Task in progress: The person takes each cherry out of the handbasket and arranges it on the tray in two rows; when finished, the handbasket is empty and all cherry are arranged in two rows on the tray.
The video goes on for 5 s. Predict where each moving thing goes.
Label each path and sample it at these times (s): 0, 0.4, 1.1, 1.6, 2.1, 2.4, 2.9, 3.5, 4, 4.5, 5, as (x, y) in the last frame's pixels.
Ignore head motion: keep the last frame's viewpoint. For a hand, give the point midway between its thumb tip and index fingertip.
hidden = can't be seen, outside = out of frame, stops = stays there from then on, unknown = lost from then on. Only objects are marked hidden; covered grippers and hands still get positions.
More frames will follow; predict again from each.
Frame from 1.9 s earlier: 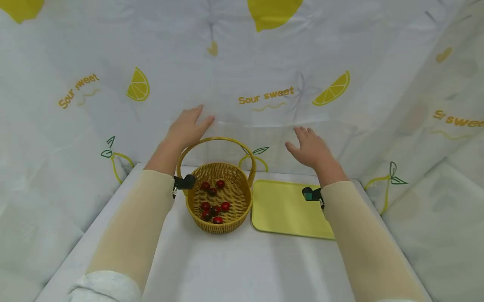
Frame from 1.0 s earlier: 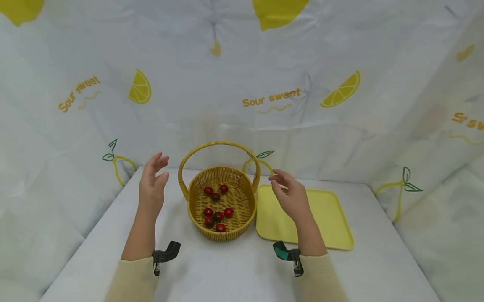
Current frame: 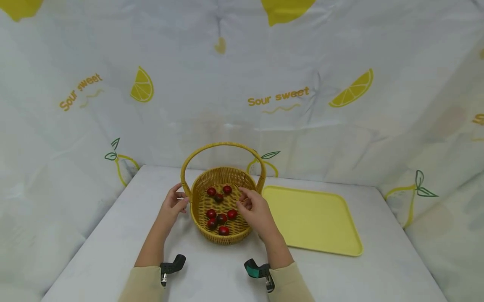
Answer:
red cherry: (232, 215) (232, 215) (230, 216) (228, 206) (246, 195) (268, 183) (279, 178) (272, 187) (269, 193) stops
left hand: (190, 190) (199, 194) stops
right hand: (243, 196) (239, 202) (234, 217) (232, 208) (252, 196) (274, 186) (284, 179) (279, 187) (277, 193) (281, 184) (282, 173)

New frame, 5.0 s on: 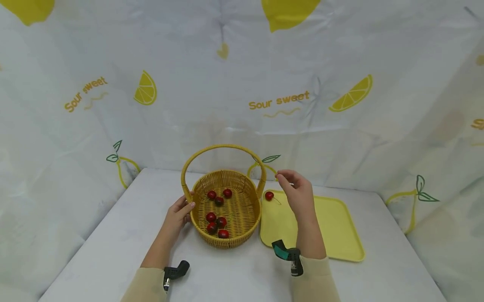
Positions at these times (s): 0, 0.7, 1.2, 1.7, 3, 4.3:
dark red cherry: (222, 222) (222, 222) (222, 222) (220, 221) (248, 194) (292, 195)
right hand: (282, 176) (233, 197) (225, 213) (225, 224) (254, 198) (298, 198)

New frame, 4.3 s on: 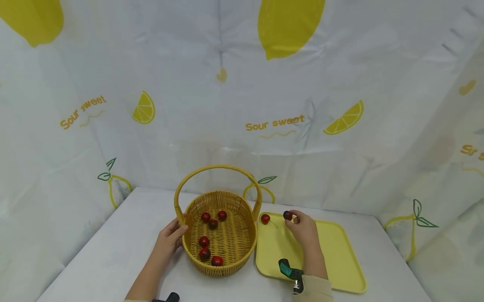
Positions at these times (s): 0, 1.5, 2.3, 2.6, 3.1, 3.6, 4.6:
right hand: (294, 218) (296, 216) (273, 199) (248, 206) (216, 225) (210, 228) (209, 245)

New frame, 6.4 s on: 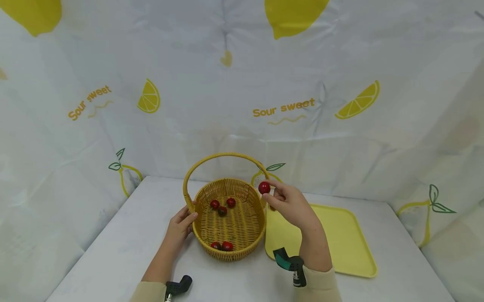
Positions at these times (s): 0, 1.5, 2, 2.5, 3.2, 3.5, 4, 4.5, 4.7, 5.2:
red cherry: (264, 188) (316, 205) (317, 207) stops
right hand: (268, 190) (324, 206) unknown

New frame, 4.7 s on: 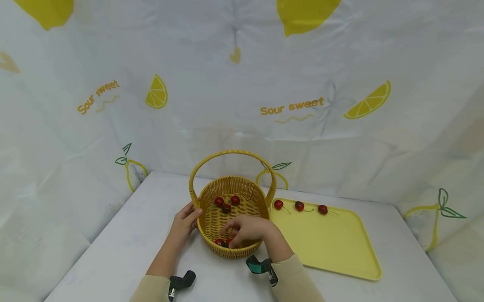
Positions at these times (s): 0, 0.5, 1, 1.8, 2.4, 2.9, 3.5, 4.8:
red cherry: (229, 242) (230, 241) (233, 220) (274, 203) (317, 195) (342, 203) (344, 213) (345, 214)
right hand: (231, 242) (236, 245) (237, 226) (279, 209) (321, 198) (348, 205) (354, 217) (291, 203)

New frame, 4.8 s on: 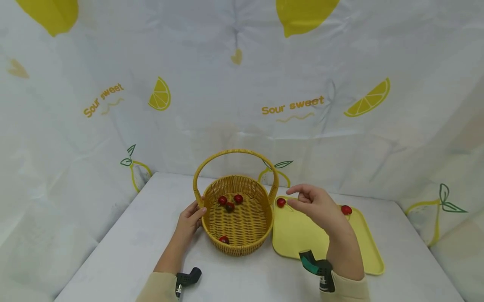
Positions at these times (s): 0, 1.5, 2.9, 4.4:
dark red cherry: (224, 240) (224, 238) (284, 194) (279, 213)
right hand: (293, 200) (230, 243) (289, 200) (287, 215)

